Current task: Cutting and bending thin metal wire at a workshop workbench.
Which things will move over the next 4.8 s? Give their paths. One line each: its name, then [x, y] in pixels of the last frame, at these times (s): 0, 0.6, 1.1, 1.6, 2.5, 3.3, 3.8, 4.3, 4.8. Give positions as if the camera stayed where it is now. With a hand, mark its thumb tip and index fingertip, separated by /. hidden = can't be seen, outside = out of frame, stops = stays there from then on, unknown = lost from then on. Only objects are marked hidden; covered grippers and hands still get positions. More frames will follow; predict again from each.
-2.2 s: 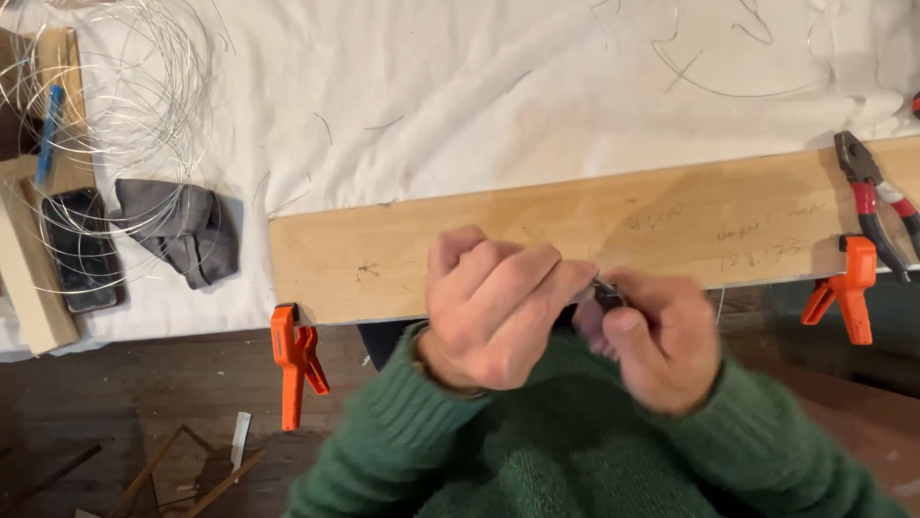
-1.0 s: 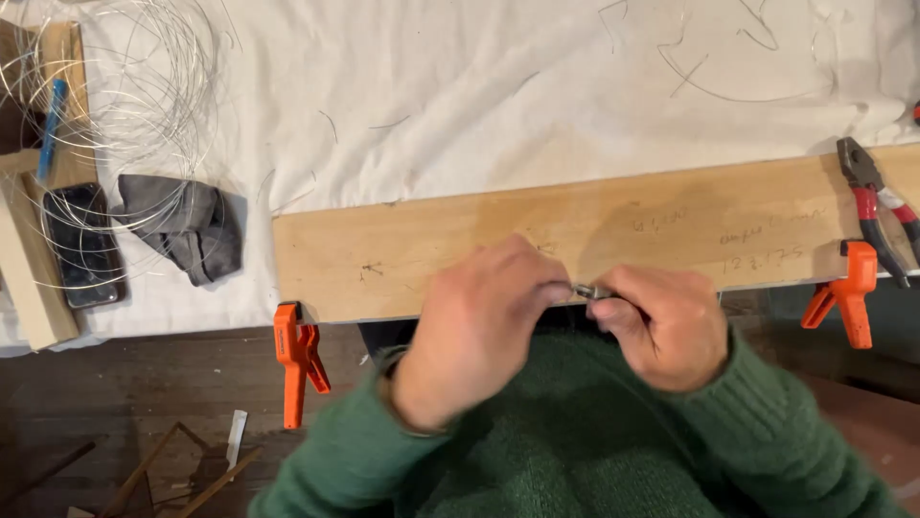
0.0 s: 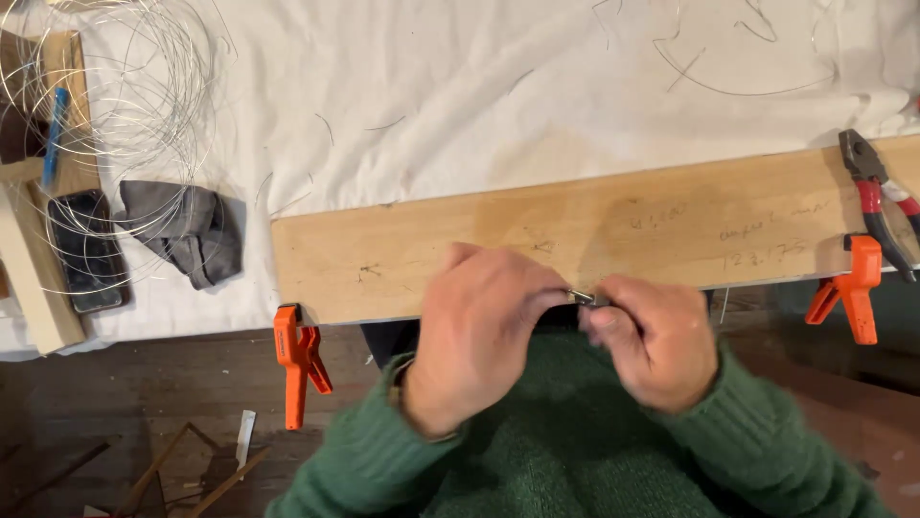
small red-handled pliers: [595, 301] [582, 292] [589, 289] [589, 299] [578, 296] [606, 320] [587, 304] [590, 321] [583, 324]
thin bent silver wire piece: [563, 291] [549, 279] [555, 280] [554, 294] [549, 278] [539, 305] [517, 293] [530, 304] [539, 311]
left hand: [556, 297]/[553, 284] [538, 281]/[535, 281] [551, 288]/[553, 278] [538, 300]/[546, 275] [546, 282]/[542, 258] [554, 318]/[558, 270] [543, 308]/[544, 259] [559, 326]/[563, 274] [560, 333]/[564, 278]
right hand: [591, 306]/[593, 312] [584, 296]/[580, 314] [590, 291]/[594, 307] [594, 302]/[576, 297] [596, 299]/[582, 342] [588, 334]/[585, 316] [588, 316]/[560, 326] [571, 340]/[569, 310] [576, 349]/[566, 310]

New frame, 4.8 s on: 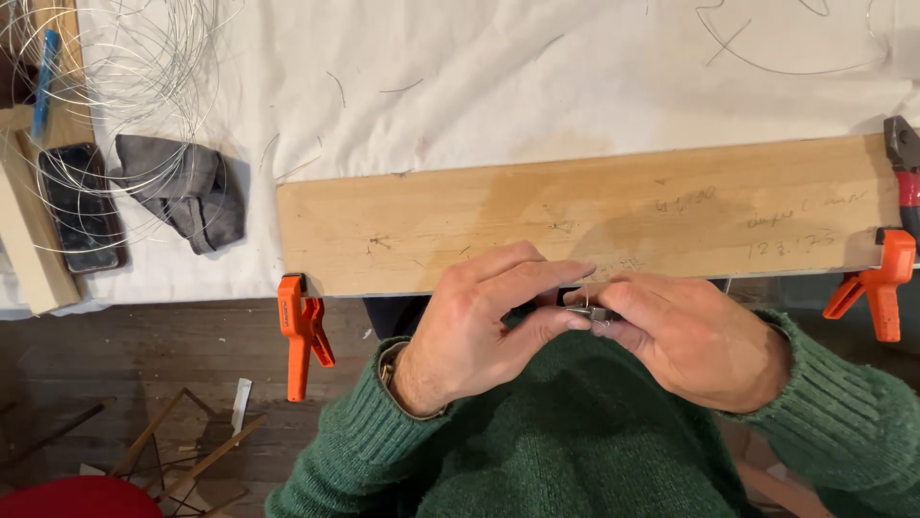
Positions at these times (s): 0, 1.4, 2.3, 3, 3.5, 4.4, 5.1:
small red-handled pliers: [599, 314] [687, 232] outside [736, 214] [729, 226] [675, 274] [691, 298]
thin bent silver wire piece: [814, 7] [814, 7] [814, 7] outside outside [725, 216] [558, 257]
left hand: [577, 324]/[585, 266] [507, 264]/[497, 250] [494, 7]/outside outside outside [632, 238]/[650, 224] [595, 282]/[610, 254]
right hand: [591, 340]/[582, 298] [674, 248]/[658, 261] outside [707, 220]/[714, 197] [707, 229]/[714, 210] [664, 284]/[645, 254] [657, 306]/[640, 271]

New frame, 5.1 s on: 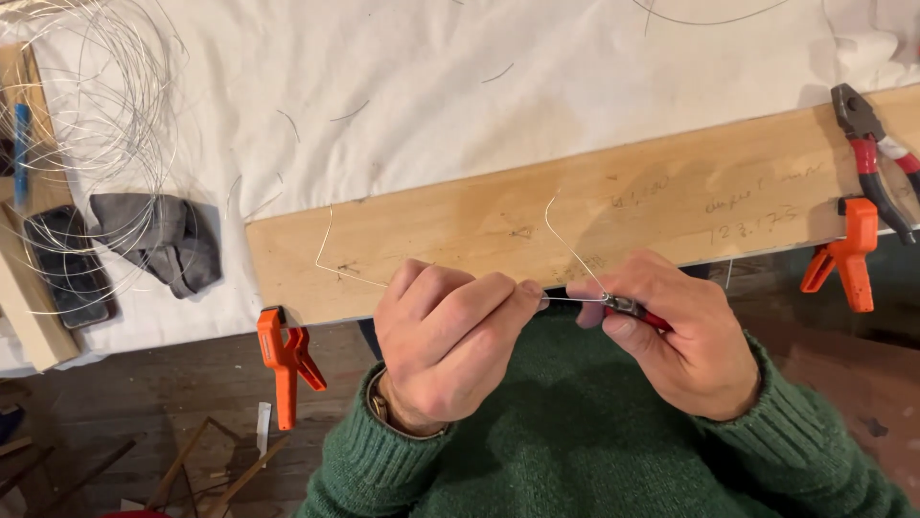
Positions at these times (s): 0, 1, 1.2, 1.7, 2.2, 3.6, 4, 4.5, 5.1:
small red-handled pliers: [631, 308] [613, 306] [627, 299] [621, 274] [696, 214] [613, 294] [590, 301] [589, 293] [595, 290]
thin bent silver wire piece: [482, 294] [564, 293] [525, 254] [515, 221] [612, 300] [500, 295] [534, 297] [487, 275] [503, 278]
left hand: [525, 310]/[526, 286] [554, 322]/[570, 273] [561, 310]/[540, 271] [554, 303]/[555, 288] [397, 361]/[388, 351] [566, 312]/[580, 260] [538, 314]/[546, 298] [552, 286]/[542, 281] [530, 312]/[539, 255]
right hand: [601, 318]/[582, 287] [591, 316]/[589, 290] [601, 302]/[598, 280] [599, 275]/[606, 258] [681, 219]/[661, 232] [612, 321]/[567, 313] [583, 320]/[597, 304] [593, 309]/[585, 327] [622, 294]/[584, 332]

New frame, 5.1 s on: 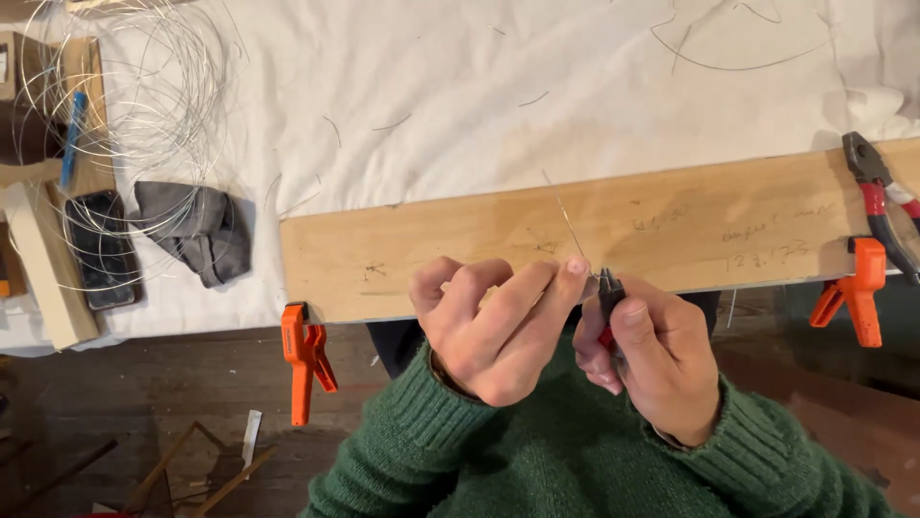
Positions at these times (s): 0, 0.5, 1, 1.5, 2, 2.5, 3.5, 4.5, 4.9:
small red-handled pliers: [609, 298] [599, 298] [597, 296] [598, 306] [594, 298] [593, 302] [584, 307] [599, 320] [586, 337]
thin bent silver wire piece: [525, 279] [516, 290] [540, 256] [525, 294] [511, 282] [510, 294] [518, 280] [523, 304] [512, 299]
left hand: [551, 311]/[569, 253] [552, 305]/[557, 287] [556, 274]/[540, 261] [550, 308]/[554, 282] [559, 284]/[543, 271] [550, 301]/[553, 302] [535, 288]/[542, 256] [562, 320]/[579, 268] [562, 345]/[587, 288]
right hand: [637, 301]/[595, 339] [591, 312]/[602, 316] [608, 301]/[586, 332] [601, 313]/[600, 328] [608, 306]/[586, 332] [591, 306]/[603, 303] [612, 305]/[571, 346] [578, 330]/[564, 314] [587, 347]/[587, 328]

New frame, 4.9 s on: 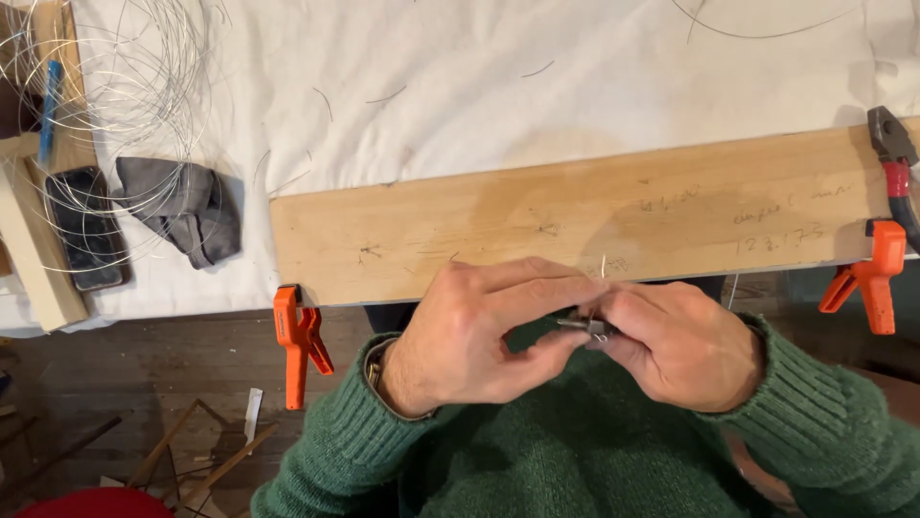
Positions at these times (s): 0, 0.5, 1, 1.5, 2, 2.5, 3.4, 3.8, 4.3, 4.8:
small red-handled pliers: [594, 328] [634, 285] [602, 268] [685, 255] [674, 294] [672, 311] [656, 320] [650, 316] [648, 316] [634, 318]
thin bent silver wire piece: [517, 288] [497, 280] [463, 280] [560, 301] [576, 274] [530, 302] [514, 307] [506, 305] [504, 306] [547, 288]
left hand: [570, 338]/[599, 280] [533, 298]/[540, 276] [445, 274]/[448, 276] [349, 271]/[346, 243] [564, 271]/[565, 252] [579, 311]/[583, 288] [565, 317]/[563, 295] [558, 316]/[554, 294] [559, 319]/[551, 294] [569, 341]/[610, 282]
right hand: [594, 338]/[595, 319] [614, 303]/[616, 278] [606, 276]/[570, 283] [650, 259]/[636, 257] [680, 293]/[656, 283] [642, 320]/[626, 278] [621, 329]/[617, 290] [614, 324]/[611, 286] [608, 324]/[614, 296] [612, 319]/[617, 297]

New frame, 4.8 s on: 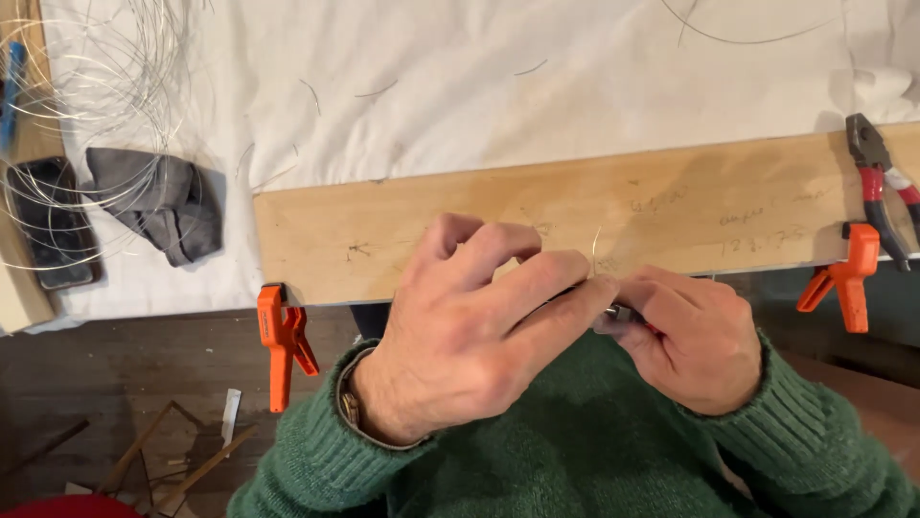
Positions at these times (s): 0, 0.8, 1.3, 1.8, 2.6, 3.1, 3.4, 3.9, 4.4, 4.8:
small red-handled pliers: [624, 314] [631, 297] [645, 285] [632, 305] [607, 321] [679, 267] [658, 267] [619, 289] [624, 303] [622, 297]
thin bent silver wire piece: [539, 283] [574, 259] [565, 276] [584, 291] [516, 283] [521, 237] [511, 231] [536, 269] [562, 273] [497, 296]
left hand: [563, 337]/[606, 278] [587, 306]/[575, 302] [562, 298]/[591, 260] [598, 312]/[584, 284] [545, 335]/[563, 296] [356, 217]/[372, 218] [373, 209]/[370, 205] [576, 290]/[581, 253] [611, 306]/[596, 297] [619, 322]/[598, 262]
right hand: [601, 315]/[608, 293] [614, 292]/[619, 277] [627, 292]/[616, 290] [624, 314]/[608, 323] [603, 337]/[598, 356] [673, 284]/[641, 299] [655, 280]/[628, 296] [614, 297]/[601, 318] [595, 302]/[610, 287] [613, 305]/[583, 316]

